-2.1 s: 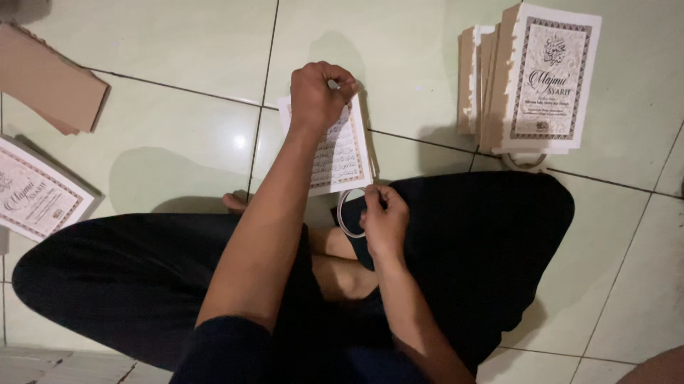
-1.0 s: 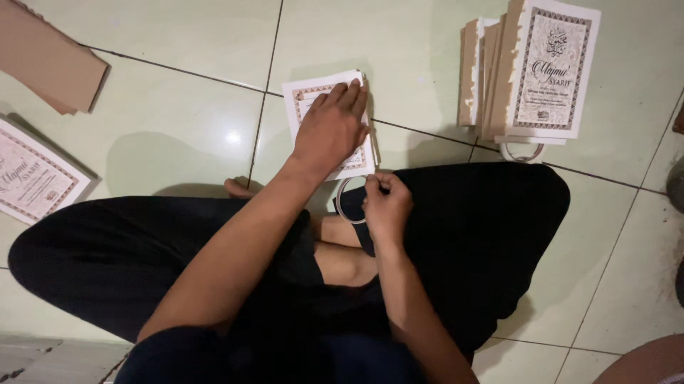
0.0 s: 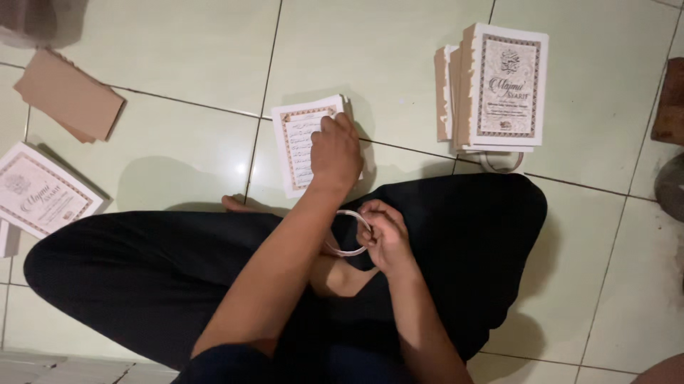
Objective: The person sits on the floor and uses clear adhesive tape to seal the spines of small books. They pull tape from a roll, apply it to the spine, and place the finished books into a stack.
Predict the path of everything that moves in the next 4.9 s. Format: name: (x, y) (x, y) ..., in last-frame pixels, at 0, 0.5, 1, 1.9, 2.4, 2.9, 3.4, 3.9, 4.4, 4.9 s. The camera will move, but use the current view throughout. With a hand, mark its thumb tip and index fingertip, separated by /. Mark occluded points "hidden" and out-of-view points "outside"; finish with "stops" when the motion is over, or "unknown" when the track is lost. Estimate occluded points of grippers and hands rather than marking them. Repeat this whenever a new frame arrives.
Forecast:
thin roll of clear tape: (347, 233) (345, 231) (340, 233) (344, 229) (332, 229) (357, 209) (344, 212) (341, 212) (342, 212) (338, 164)
small white Majmu Syarif book: (314, 146) (309, 151) (301, 147) (387, 49) (502, 79) stops
left hand: (351, 151)/(344, 140) (343, 170)/(360, 133) (325, 187)/(337, 165) (351, 73)/(381, 19) (489, 130)/(485, 91) (375, 196)/(369, 188) (348, 201)/(351, 189) (348, 203)/(352, 190) (348, 184)/(348, 169) (334, 127)/(335, 105)
right hand: (365, 221)/(365, 217) (357, 217)/(357, 215) (354, 218)/(355, 216) (358, 214)/(361, 219) (358, 215)/(352, 213) (354, 205)/(355, 196) (351, 208)/(352, 193) (351, 211)/(368, 183) (356, 200)/(355, 200) (349, 133)/(350, 137)

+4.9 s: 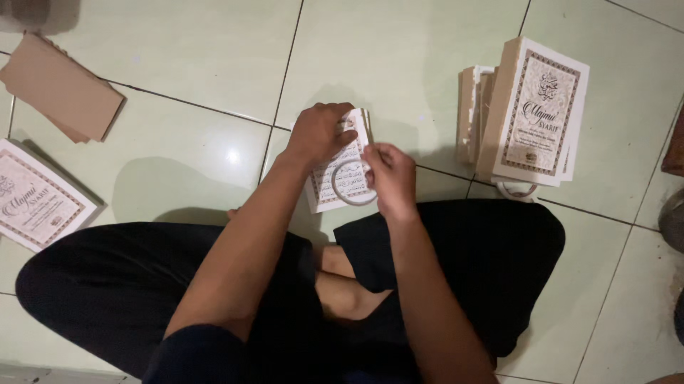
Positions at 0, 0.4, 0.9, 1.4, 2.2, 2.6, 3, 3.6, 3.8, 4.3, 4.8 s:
thin roll of clear tape: (355, 182) (351, 167) (348, 164) (346, 164) (357, 218) (367, 224) (366, 224) (367, 222) (366, 223) (369, 222) (369, 251)
left hand: (352, 142)/(354, 119) (351, 123)/(359, 119) (348, 117)/(357, 127) (354, 115)/(355, 116) (360, 109)/(358, 113) (360, 109)/(358, 113) (363, 111)/(358, 114) (382, 165)/(381, 169) (379, 187)/(375, 192) (383, 188)/(380, 189) (392, 169)/(351, 139)
right hand: (370, 151)/(369, 154) (364, 135)/(364, 138) (362, 130)/(360, 139) (360, 131)/(362, 134) (373, 197)/(368, 196) (380, 201)/(375, 208) (379, 203)/(375, 215) (376, 199)/(374, 205) (378, 201)/(375, 203) (382, 207)/(380, 208) (381, 230)/(377, 228)

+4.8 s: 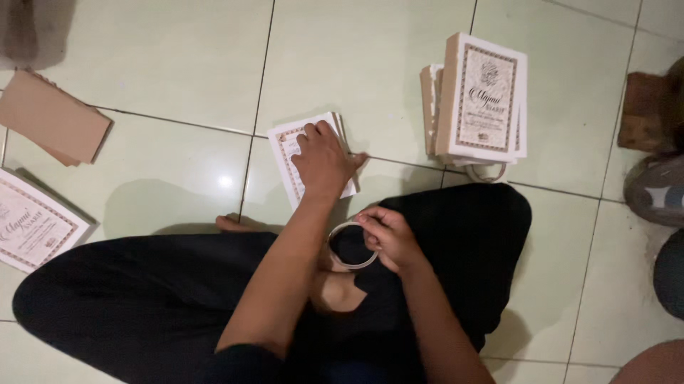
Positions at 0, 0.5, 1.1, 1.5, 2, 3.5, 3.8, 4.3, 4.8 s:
thin roll of clear tape: (353, 245) (347, 238) (346, 236) (348, 235) (350, 224) (333, 218) (331, 213) (347, 192) (339, 212)
small white Majmu Syarif book: (312, 160) (295, 163) (300, 111) (488, 103) (486, 108) (492, 105) stops
left hand: (365, 165)/(325, 142) (329, 168)/(322, 148) (281, 123)/(282, 64) (464, 109)/(466, 71) (466, 117)/(472, 87) (327, 197)/(330, 192) (323, 196)/(327, 181) (335, 130)/(339, 118) (335, 124)/(341, 112)
right hand: (361, 224)/(358, 223) (353, 221)/(351, 220) (352, 217)/(351, 219) (354, 214)/(354, 219) (356, 211)/(356, 208) (334, 206)/(335, 188) (332, 201)/(341, 183) (356, 171)/(352, 174) (353, 192)/(354, 194)

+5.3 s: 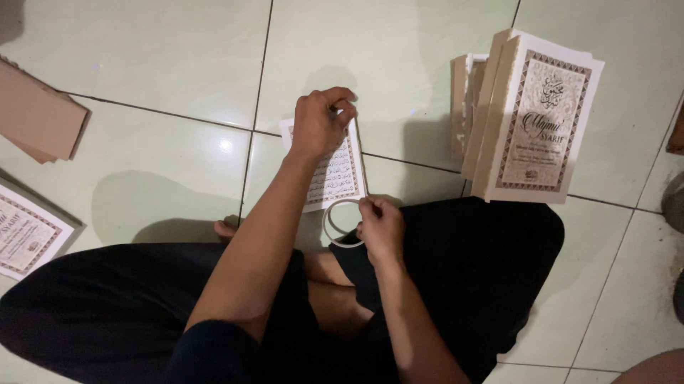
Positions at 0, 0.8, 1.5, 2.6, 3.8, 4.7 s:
thin roll of clear tape: (346, 223) (351, 221) (355, 225) (384, 227) (385, 216) (385, 216)
small white Majmu Syarif book: (325, 162) (325, 162) (325, 162) (327, 202) (591, 274) (575, 170)
left hand: (351, 119)/(355, 107) (351, 115)/(356, 102) (351, 114)/(355, 102) (336, 169)/(333, 146) (606, 338)/outside (620, 151)/(548, 122)
right hand: (364, 206)/(364, 207) (368, 207)/(363, 218) (368, 206)/(365, 211) (391, 205)/(405, 182) (469, 299)/(499, 268) (577, 204)/(531, 169)

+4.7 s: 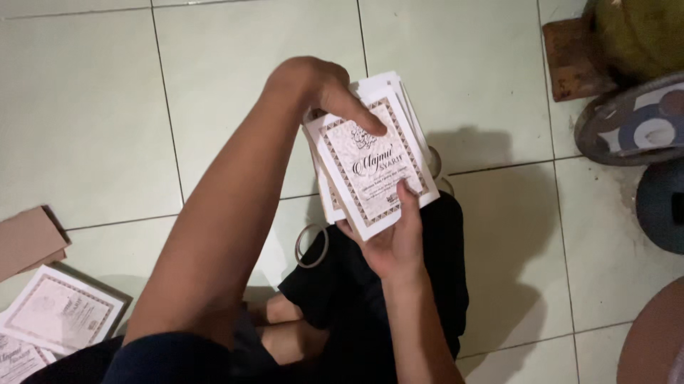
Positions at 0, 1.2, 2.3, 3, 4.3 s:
small white Majmu Syarif book: (376, 165) (380, 196) (288, 242) (239, 223) (279, 35)
stack of five small white books: hidden (376, 181) (290, 194) (238, 203) (280, 42)
left hand: (382, 144)/(351, 136) (367, 178)/(336, 128) (251, 256)/(238, 174) (224, 241)/(171, 192) (260, 11)/outside
right hand: (401, 189)/(377, 171) (408, 216)/(405, 183) (318, 263)/(342, 195) (266, 178)/(252, 174) (282, 69)/(289, 85)

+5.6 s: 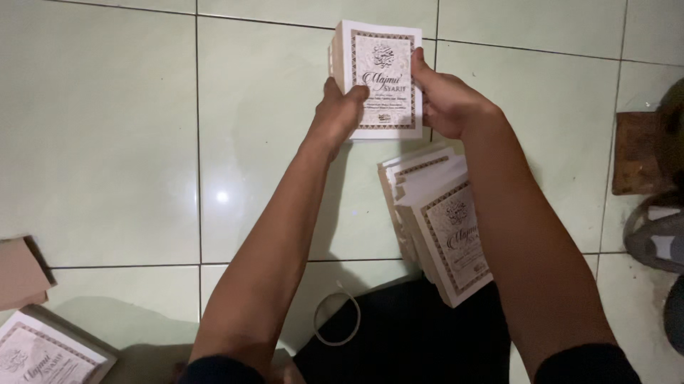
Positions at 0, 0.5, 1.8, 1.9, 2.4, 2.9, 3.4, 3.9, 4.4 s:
stack of five small white books: (451, 235) (451, 235) (440, 244) (438, 244) (427, 250) (393, 366) outside (323, 369) outside
left hand: (361, 95)/(346, 85) (365, 119)/(352, 107) (440, 250)/(392, 209) (440, 263)/(391, 218) (440, 283)/(377, 233) outside/(333, 369) outside outside/(245, 370) outside/(245, 383)
right hand: (415, 55)/(384, 81) (548, 170)/(547, 163) (464, 267)/(439, 256) (460, 269)/(437, 259) (455, 268)/(446, 248) outside/(424, 333) outside/(360, 349) outside/(352, 339) outside/(345, 383)

